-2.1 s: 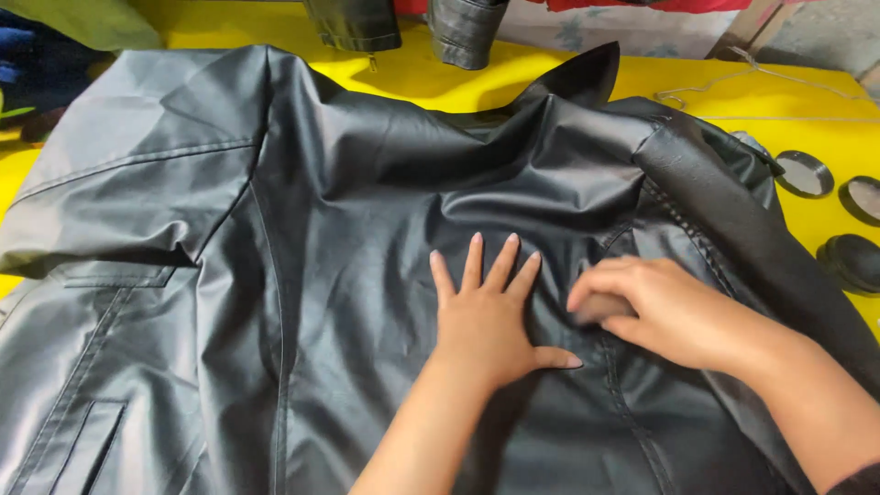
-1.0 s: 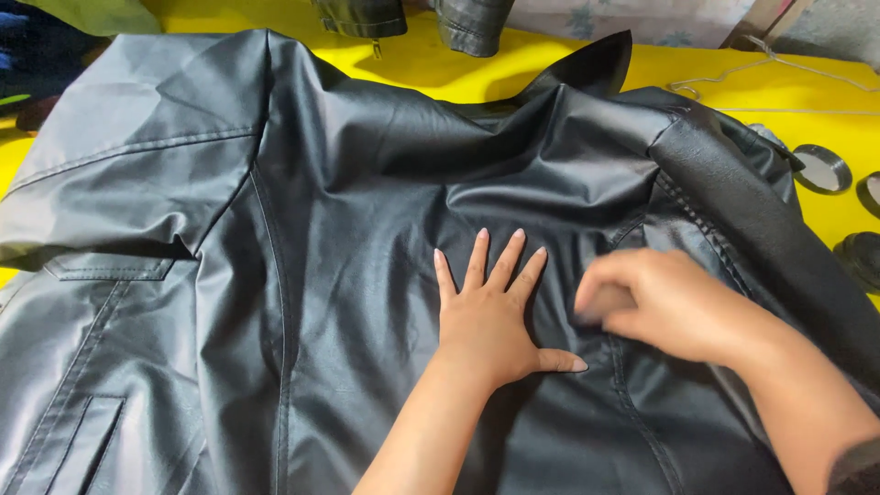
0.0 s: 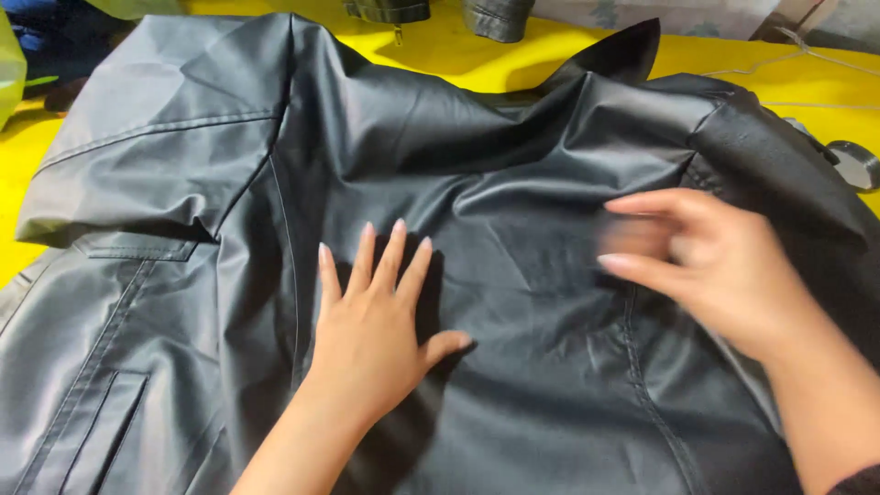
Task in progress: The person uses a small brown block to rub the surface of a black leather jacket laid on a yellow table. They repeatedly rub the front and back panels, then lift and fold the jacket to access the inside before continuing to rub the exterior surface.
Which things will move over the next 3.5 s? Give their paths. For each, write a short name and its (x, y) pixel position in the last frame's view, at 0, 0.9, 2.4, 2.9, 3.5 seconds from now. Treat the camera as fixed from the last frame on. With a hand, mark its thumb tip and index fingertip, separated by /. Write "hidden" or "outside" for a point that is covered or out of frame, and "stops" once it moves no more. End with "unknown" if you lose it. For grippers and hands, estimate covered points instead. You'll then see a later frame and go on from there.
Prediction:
small brown sponge block: (635, 243) (583, 299) (469, 271) (325, 263) (671, 274)
left hand: (468, 334)/(424, 242) (327, 305)/(299, 232) (267, 308)/(276, 248) (264, 308)/(278, 245) (251, 314)/(278, 249)
right hand: (609, 268)/(611, 214) (578, 327)/(558, 313) (472, 283)/(452, 268) (351, 276)/(321, 256) (659, 295)/(645, 266)

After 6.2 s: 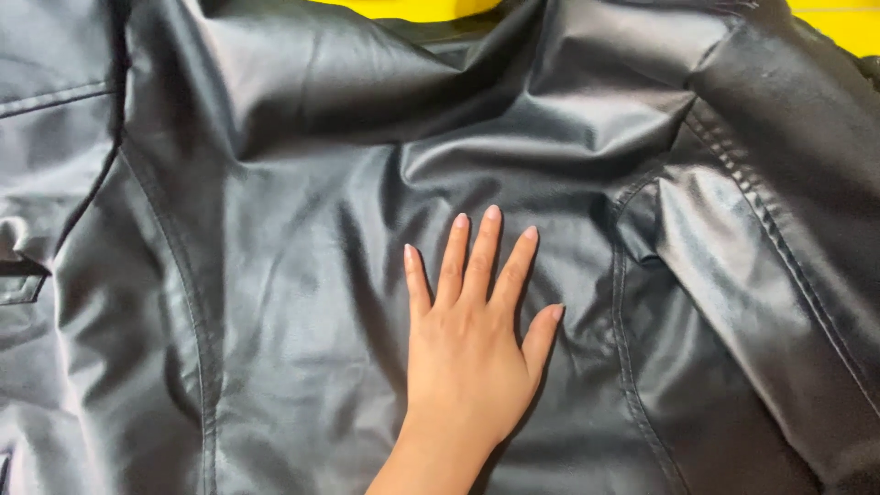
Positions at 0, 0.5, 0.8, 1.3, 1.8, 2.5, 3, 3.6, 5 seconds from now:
small brown sponge block: hidden hidden hidden (642, 200) (676, 191) (480, 319) (479, 246) (458, 312) (464, 233)
left hand: (560, 309)/(530, 229) (559, 309)/(528, 230) (557, 320)/(522, 234) (364, 424)/(267, 297) (365, 413)/(266, 293) (353, 455)/(286, 351) (397, 387)/(312, 292) (401, 390)/(313, 292) (309, 339)/(294, 256)

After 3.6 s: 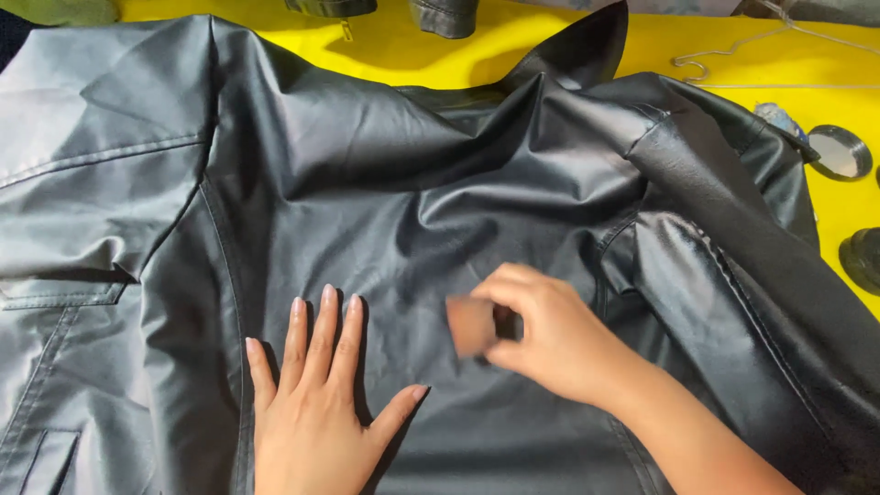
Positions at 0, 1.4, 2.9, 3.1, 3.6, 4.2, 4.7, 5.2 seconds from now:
small brown sponge block: (473, 325) (482, 256) (435, 305) (430, 324) (415, 291) (384, 262) (306, 284) (262, 335)
left hand: (421, 392)/(353, 302) (351, 339)/(343, 268) (200, 292)/(193, 288) (196, 294)/(193, 291) (193, 289)/(190, 319) (195, 288)/(189, 324) (197, 285)/(187, 328) (193, 284)/(150, 343)
right hand: (493, 351)/(475, 326) (459, 307)/(499, 214) (417, 328)/(420, 317) (422, 355)/(424, 328) (415, 311)/(398, 298) (369, 278)/(370, 262) (310, 306)/(290, 295) (277, 355)/(237, 340)

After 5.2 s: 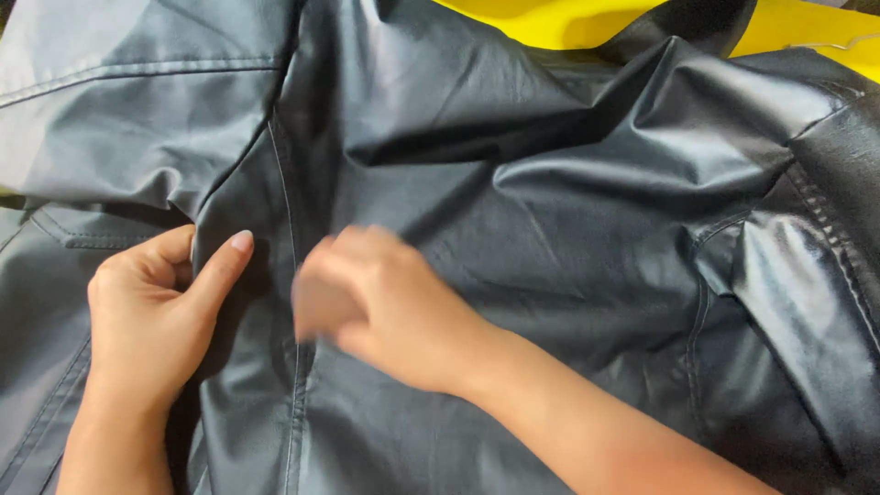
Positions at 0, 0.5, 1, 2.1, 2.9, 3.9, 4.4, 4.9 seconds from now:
small brown sponge block: (325, 305) (426, 277) (497, 256) (696, 276) (692, 265) (674, 249) (655, 255) (658, 280)
left hand: (244, 239)/(195, 301) (242, 243)/(215, 297) (241, 242)/(227, 287) (242, 242)/(212, 296) (600, 353)/(567, 254) (594, 357)/(563, 254) (592, 353)/(563, 252) (718, 479)/(686, 359)
right hand: (338, 330)/(299, 309) (439, 309)/(408, 284) (490, 280)/(476, 261) (665, 290)/(685, 261) (668, 285)/(682, 255) (646, 268)/(657, 251) (635, 271)/(641, 239) (647, 292)/(637, 274)

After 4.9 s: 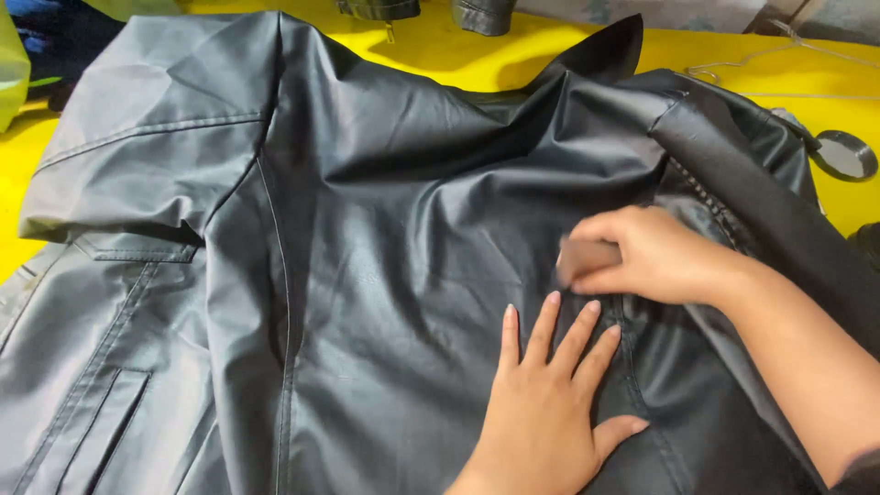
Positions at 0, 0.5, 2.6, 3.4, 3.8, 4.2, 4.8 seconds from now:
small brown sponge block: (587, 260) (630, 215) (746, 206) (305, 228) (645, 177) (739, 196) (288, 194)
black leather jacket: (433, 281) (433, 281) (448, 322) (433, 314) (445, 309) (452, 316) (447, 308)
left hand: (642, 413)/(610, 318) (648, 470)/(636, 381) unknown
right hand: (580, 271)/(571, 257) (603, 246)/(629, 229) (692, 248)/(700, 213) (303, 239)/(328, 218) (617, 173)/(657, 184) (707, 203)/(726, 187) (303, 215)/(307, 181)

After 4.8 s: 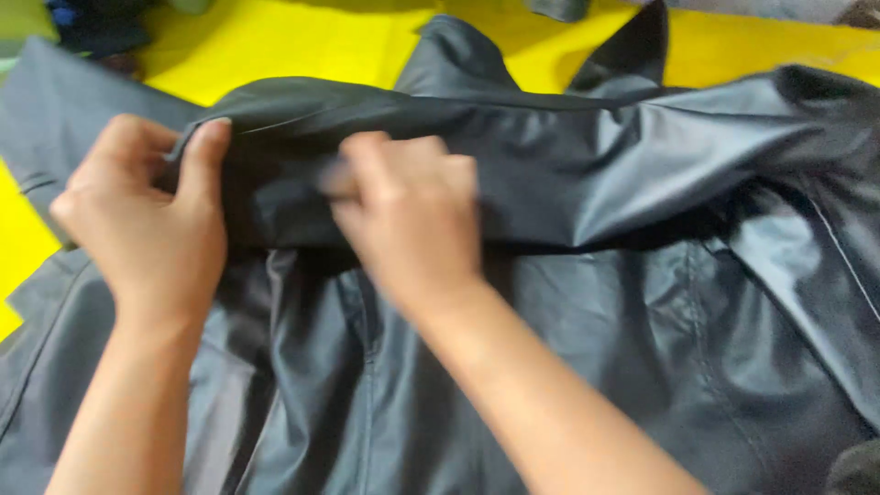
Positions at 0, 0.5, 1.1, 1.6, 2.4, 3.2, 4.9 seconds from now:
small brown sponge block: (340, 179) (373, 165) (807, 217) (832, 155) (659, 167) (639, 438) hidden
left hand: (210, 117)/(176, 164) (210, 121)/(174, 167) (217, 227)/(243, 190) (307, 57)/(295, 17) (451, 211)/(445, 147) (522, 477)/(487, 396) (694, 366)/(662, 282)
right hand: (355, 202)/(361, 165) (391, 172)/(417, 147) (763, 228)/(787, 181) (769, 164)/(826, 160) (629, 192)/(649, 149) (611, 444)/(615, 400) unknown

